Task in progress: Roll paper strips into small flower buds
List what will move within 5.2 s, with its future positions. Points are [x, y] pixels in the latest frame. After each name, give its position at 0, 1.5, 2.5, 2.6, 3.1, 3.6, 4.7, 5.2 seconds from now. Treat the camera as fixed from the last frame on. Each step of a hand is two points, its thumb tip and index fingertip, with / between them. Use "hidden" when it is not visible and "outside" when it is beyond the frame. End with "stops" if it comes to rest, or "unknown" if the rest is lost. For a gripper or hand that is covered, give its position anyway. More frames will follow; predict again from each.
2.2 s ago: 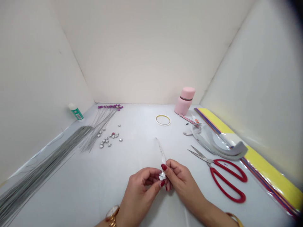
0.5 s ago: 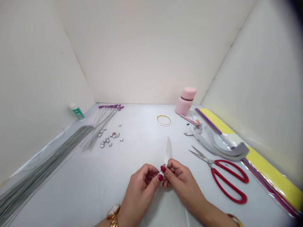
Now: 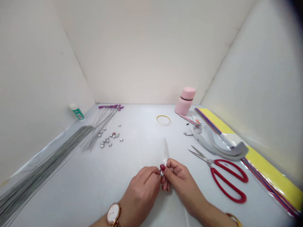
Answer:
silver-white paper strip: [166, 158] [156, 159] [155, 158] [158, 157] [159, 156] [157, 158] [165, 159] [165, 159]
left hand: [157, 180]/[163, 188] [158, 170]/[157, 176] [155, 172]/[157, 178] [156, 172]/[158, 179] [156, 171]/[158, 178] [156, 170]/[156, 174] [158, 175]/[160, 177] [161, 174]/[159, 178]

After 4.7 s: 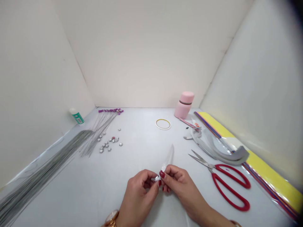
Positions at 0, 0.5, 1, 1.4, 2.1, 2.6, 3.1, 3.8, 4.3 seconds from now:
silver-white paper strip: [165, 165] [166, 164] [167, 163] [164, 162] [157, 166] [159, 168] [157, 168] [158, 177] [158, 176]
left hand: [158, 181]/[160, 183] [161, 180]/[159, 185] [159, 176]/[161, 180] [159, 175]/[159, 175] [158, 178]/[160, 187] [157, 187]/[162, 196] [158, 188]/[163, 196] [152, 179]/[156, 181] [156, 180]/[156, 187]

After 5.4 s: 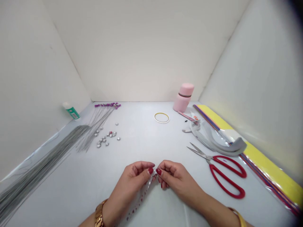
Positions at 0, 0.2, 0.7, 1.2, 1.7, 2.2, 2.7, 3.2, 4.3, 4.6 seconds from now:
silver-white paper strip: [150, 182] [154, 171] [154, 172] [152, 177] [151, 173] [154, 173] [155, 174] [155, 173] [157, 176] [156, 177]
left hand: [156, 169]/[156, 170] [156, 172]/[156, 174] [152, 170]/[153, 169] [153, 170]/[156, 168] [154, 175]/[159, 172] [155, 174]/[154, 178] [155, 174]/[158, 174] [154, 171]/[155, 173] [154, 171]/[155, 166] [153, 173]/[157, 169]
right hand: [157, 170]/[158, 178] [156, 170]/[158, 178] [157, 173]/[157, 180] [156, 173]/[158, 180] [157, 169]/[158, 178] [157, 174]/[159, 182] [158, 176]/[160, 185] [158, 176]/[160, 185] [158, 170]/[159, 180] [158, 171]/[159, 181]

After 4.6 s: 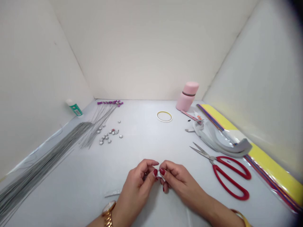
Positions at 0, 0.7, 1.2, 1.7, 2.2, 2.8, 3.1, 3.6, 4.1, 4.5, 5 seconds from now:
silver-white paper strip: [159, 176] [157, 173] [157, 173] [158, 173] [158, 171] [150, 158] [158, 157] [160, 154] [156, 166] [157, 170] [159, 170]
left hand: [156, 171]/[160, 167] [154, 168]/[153, 164] [157, 171]/[158, 166] [155, 169]/[158, 167] [157, 172]/[164, 171] [153, 172]/[159, 166] [160, 171]/[161, 170] [159, 169]/[159, 171] [158, 168]/[158, 166] [156, 167]/[157, 168] [156, 171]/[157, 170]
right hand: [161, 170]/[162, 180] [159, 174]/[157, 176] [159, 170]/[161, 175] [159, 175]/[159, 178] [160, 169]/[160, 177] [160, 169]/[158, 174] [160, 171]/[157, 174] [162, 169]/[160, 169] [160, 170]/[160, 178] stops

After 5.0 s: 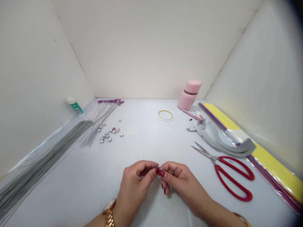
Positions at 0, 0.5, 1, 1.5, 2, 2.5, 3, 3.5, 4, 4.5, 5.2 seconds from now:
silver-white paper strip: [160, 170] [158, 172] [165, 182] [165, 181] [164, 177] [164, 179] [162, 181] [161, 180] [162, 181] [164, 180] [163, 177]
left hand: [157, 170]/[158, 169] [155, 166]/[156, 168] [153, 171]/[160, 173] [154, 173]/[162, 171] [159, 172]/[162, 165] [160, 166]/[165, 171] [156, 172]/[162, 172] [159, 168]/[162, 167] [157, 168]/[160, 171] [155, 169]/[160, 168] [157, 168]/[160, 165]
right hand: [160, 171]/[160, 179] [158, 172]/[158, 180] [161, 170]/[159, 179] [162, 168]/[157, 173] [162, 167]/[158, 175] [160, 170]/[159, 179] [161, 168]/[162, 181] [161, 168]/[158, 177] [159, 170]/[161, 180] [160, 168]/[160, 177] [162, 167]/[160, 172]

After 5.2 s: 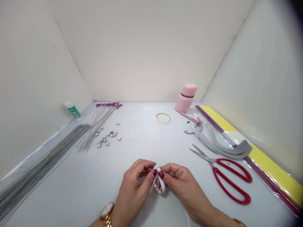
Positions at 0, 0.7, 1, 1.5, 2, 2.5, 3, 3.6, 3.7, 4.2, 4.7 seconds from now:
silver-white paper strip: [161, 182] [159, 184] [160, 185] [160, 184] [159, 184] [158, 183] [158, 185] [160, 185] [163, 187] [169, 189] [168, 188]
left hand: [155, 173]/[157, 169] [153, 170]/[156, 174] [155, 171]/[158, 176] [153, 173]/[157, 175] [155, 170]/[157, 173] [153, 178]/[162, 172] [156, 172]/[160, 173] [154, 169]/[155, 169] [154, 170]/[156, 170] [157, 171]/[160, 169] [160, 169]/[161, 173]

